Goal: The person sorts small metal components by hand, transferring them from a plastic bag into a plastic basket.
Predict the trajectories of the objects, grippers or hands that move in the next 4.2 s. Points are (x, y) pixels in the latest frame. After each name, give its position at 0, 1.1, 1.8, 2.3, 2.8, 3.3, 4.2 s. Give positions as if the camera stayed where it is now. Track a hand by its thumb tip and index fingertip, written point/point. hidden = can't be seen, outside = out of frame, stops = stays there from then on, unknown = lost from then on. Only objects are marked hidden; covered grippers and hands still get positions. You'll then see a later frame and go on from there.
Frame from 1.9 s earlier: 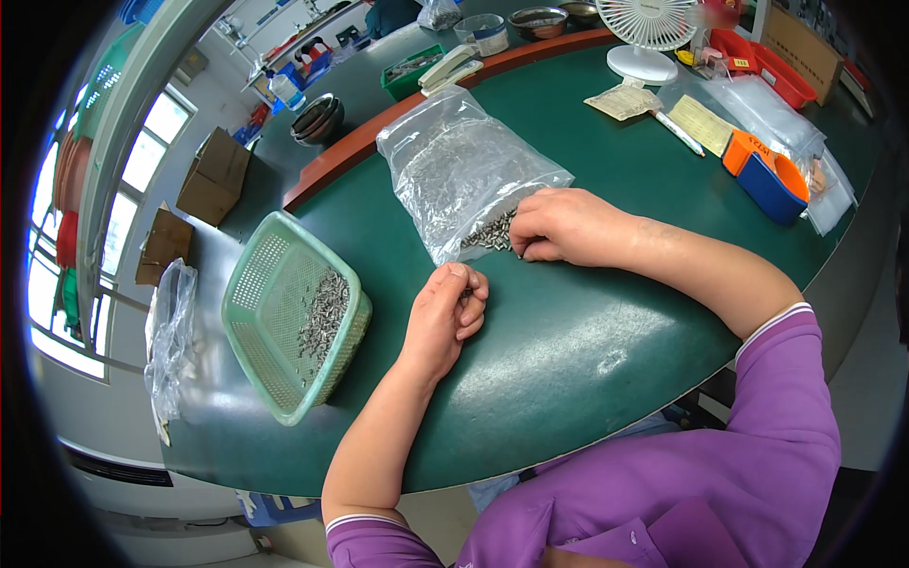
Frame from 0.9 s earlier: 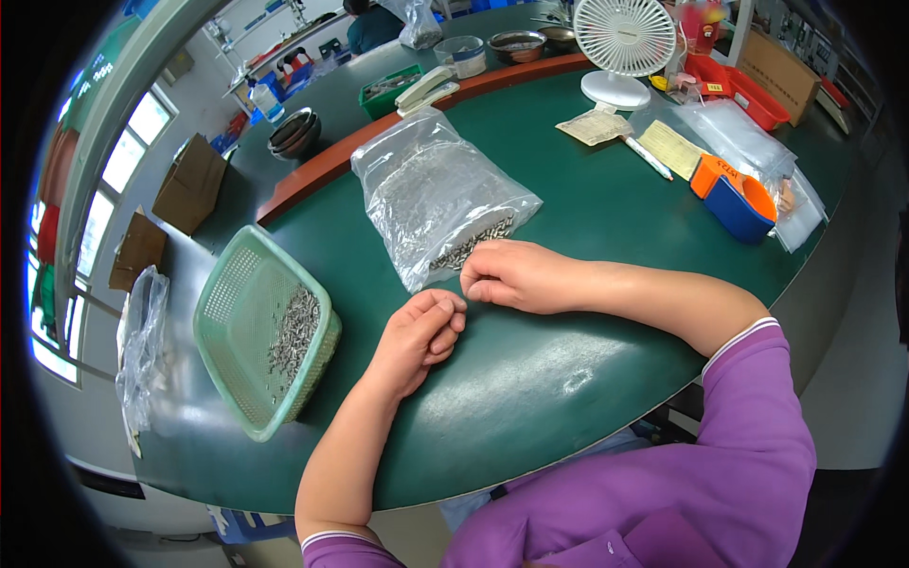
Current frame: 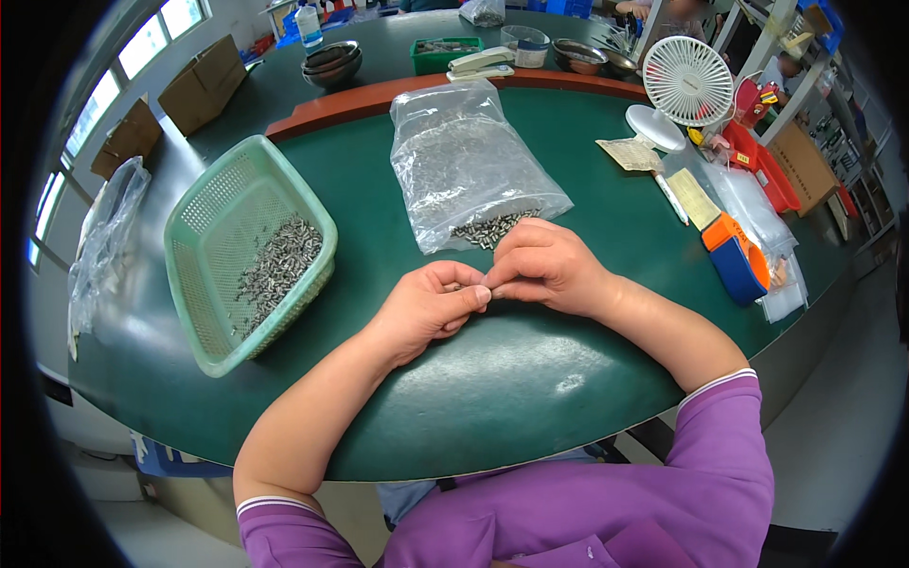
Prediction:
left hand: (485, 288)/(487, 287) (427, 249)/(440, 252) (412, 239)/(418, 225) (426, 256)/(433, 243) (438, 265)/(451, 264) stops
right hand: (500, 291)/(497, 279) (478, 260)/(476, 250) (470, 246)/(477, 238) (470, 248)/(475, 239) (479, 255)/(479, 232) (482, 255)/(478, 240) (494, 248)/(499, 236)

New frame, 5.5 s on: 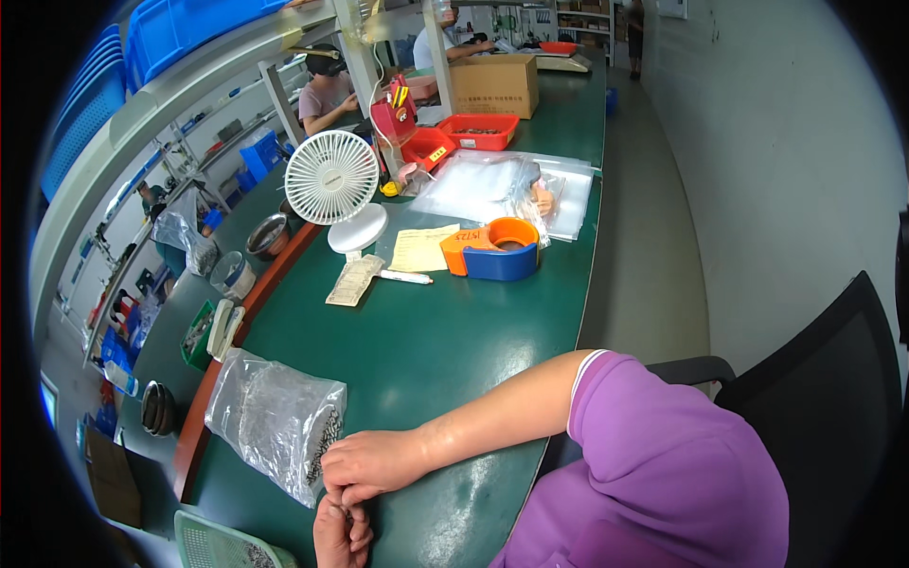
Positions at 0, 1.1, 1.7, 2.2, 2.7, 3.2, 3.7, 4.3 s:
left hand: (330, 499)/(347, 499) (345, 501)/(357, 505) (355, 500)/(355, 501) (359, 494)/(356, 488) (343, 496)/(354, 490) (335, 495)/(352, 492) stops
right hand: (353, 505)/(348, 493) (358, 492)/(352, 487) (361, 501)/(360, 493) (362, 490)/(343, 489) (346, 466)/(324, 464) (343, 417)/(330, 415) (351, 413)/(340, 411) (351, 442)/(336, 443)

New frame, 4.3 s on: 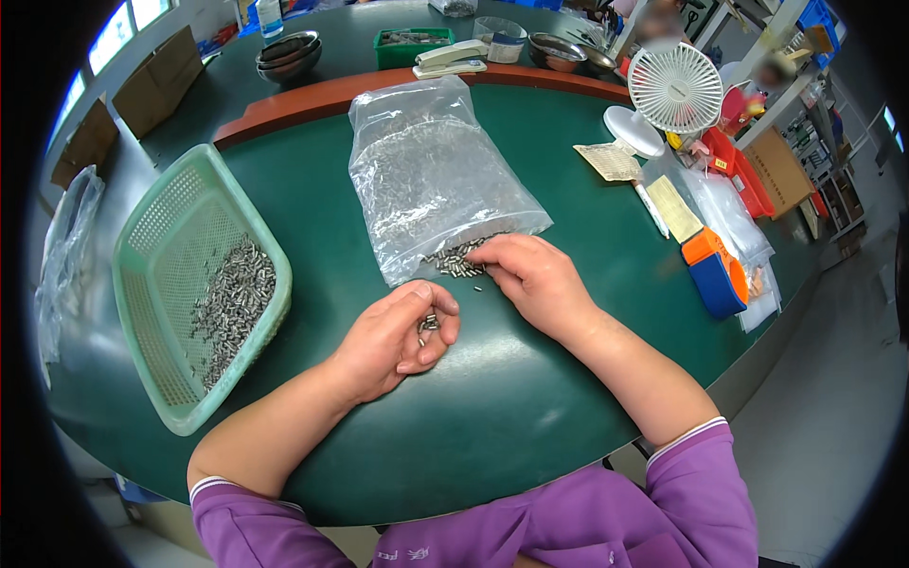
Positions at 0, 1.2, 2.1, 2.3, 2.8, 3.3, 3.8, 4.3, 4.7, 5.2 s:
handful of small metal pins: (428, 325) (430, 326) hidden hidden hidden (433, 322) (434, 334) (432, 327) (430, 321) (394, 309)
small metal pin: hidden hidden (478, 279) (482, 284) (484, 297) (474, 311) (470, 335) (465, 325) hidden hidden
right hand: (494, 267)/(483, 254) (497, 280)/(493, 268) (492, 285)/(490, 271) (495, 288)/(495, 277) (498, 299)/(497, 289) (478, 310)/(472, 305) (479, 329)/(466, 323) (493, 283)/(482, 270) (487, 307)/(489, 296) (487, 297)/(484, 286)

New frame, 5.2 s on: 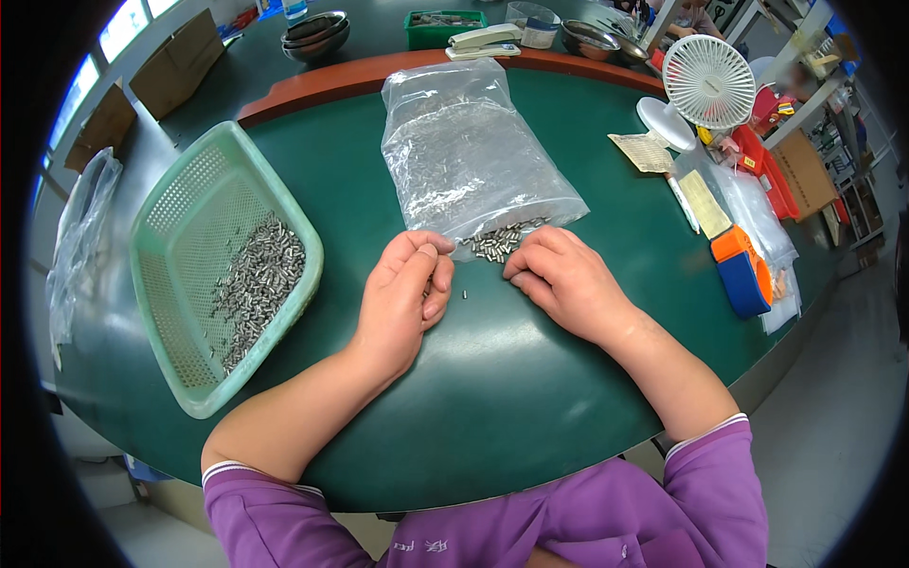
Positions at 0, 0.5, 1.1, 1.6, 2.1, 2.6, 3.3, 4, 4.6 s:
handful of small metal pins: (428, 291) (435, 287) (443, 282) hidden hidden hidden hidden (474, 296) (470, 298)
small metal pin: (464, 294) (485, 302) (508, 310) (523, 302) (516, 318) (516, 339) (519, 332) hidden hidden
left hand: (433, 246)/(447, 243) (404, 213)/(413, 202) (447, 245)/(458, 241) (501, 309)/(510, 315) (510, 321)/(511, 327) (513, 325)/(510, 338) (514, 332)/(525, 338) (470, 255)/(487, 278) (468, 255)/(484, 282)
right hand: (521, 282)/(519, 271) (469, 296)/(447, 286) (521, 311)/(524, 300) (529, 301)/(531, 293) (523, 316)/(526, 308) (527, 332)/(529, 321) (551, 285)/(540, 272) (533, 253)/(521, 236) (530, 255)/(524, 240)

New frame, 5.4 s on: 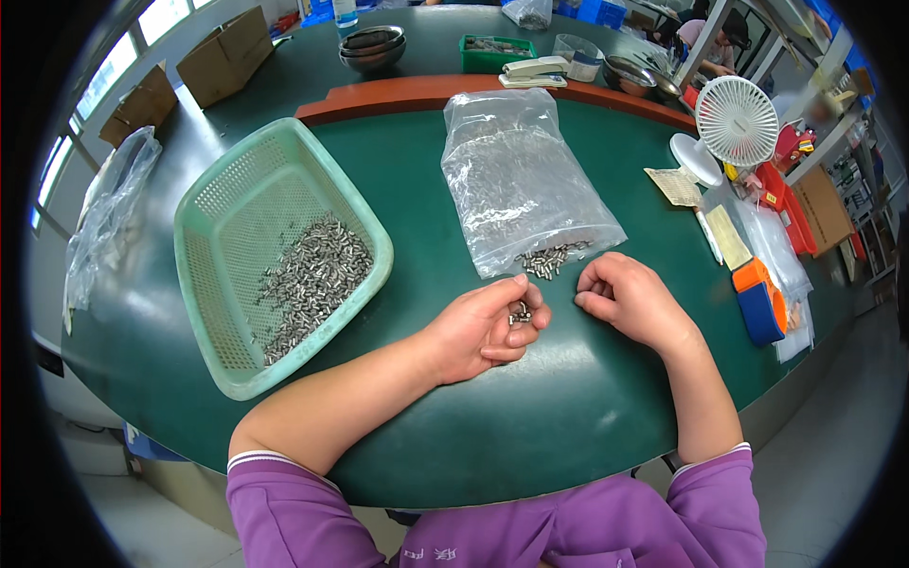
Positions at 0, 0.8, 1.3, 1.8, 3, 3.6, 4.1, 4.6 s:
small metal pin: (577, 297) (556, 310) (555, 313) (557, 310) (539, 302) hidden hidden hidden
left hand: (520, 275)/(535, 303) (552, 318)/(553, 329) (546, 314)/(547, 329) (546, 313)/(547, 328) (537, 299)/(551, 309) (511, 271)/(532, 288) stops
right hand: (585, 300)/(591, 292) (559, 311)/(557, 305) (561, 310)/(552, 305) (560, 310)/(552, 303) (574, 289)/(569, 266) (575, 271)/(572, 262) (566, 277)/(566, 267) (580, 295)/(585, 287)

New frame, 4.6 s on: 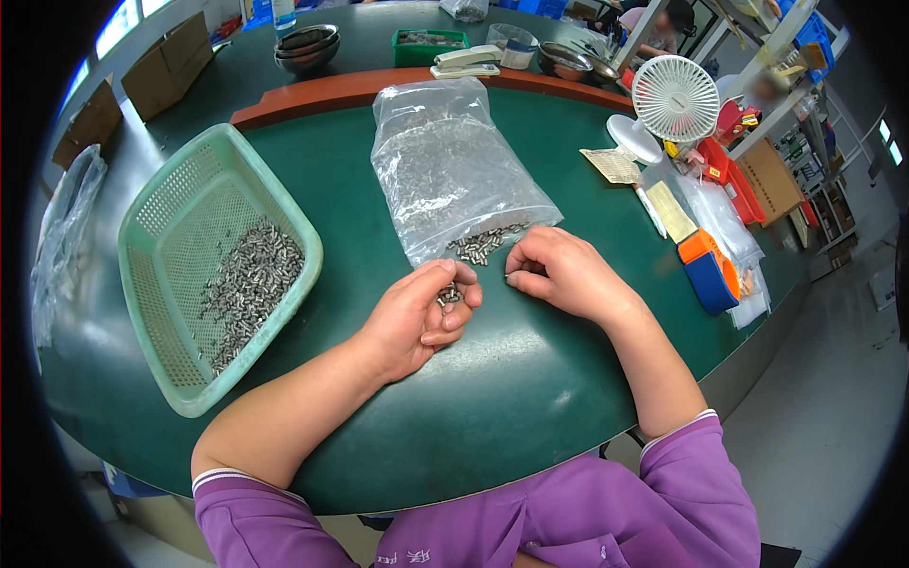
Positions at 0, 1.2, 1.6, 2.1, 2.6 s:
small metal pin: (507, 277) (499, 294) (486, 303) hidden hidden
left hand: (448, 263)/(470, 276) (491, 310)/(494, 304) (479, 299)/(495, 307) (392, 242)/(403, 228) (180, 274)/(158, 239)
right hand: (519, 279)/(523, 271) (506, 301)/(499, 287) (511, 262)/(499, 248) (478, 271)/(472, 263) (523, 260)/(514, 248)

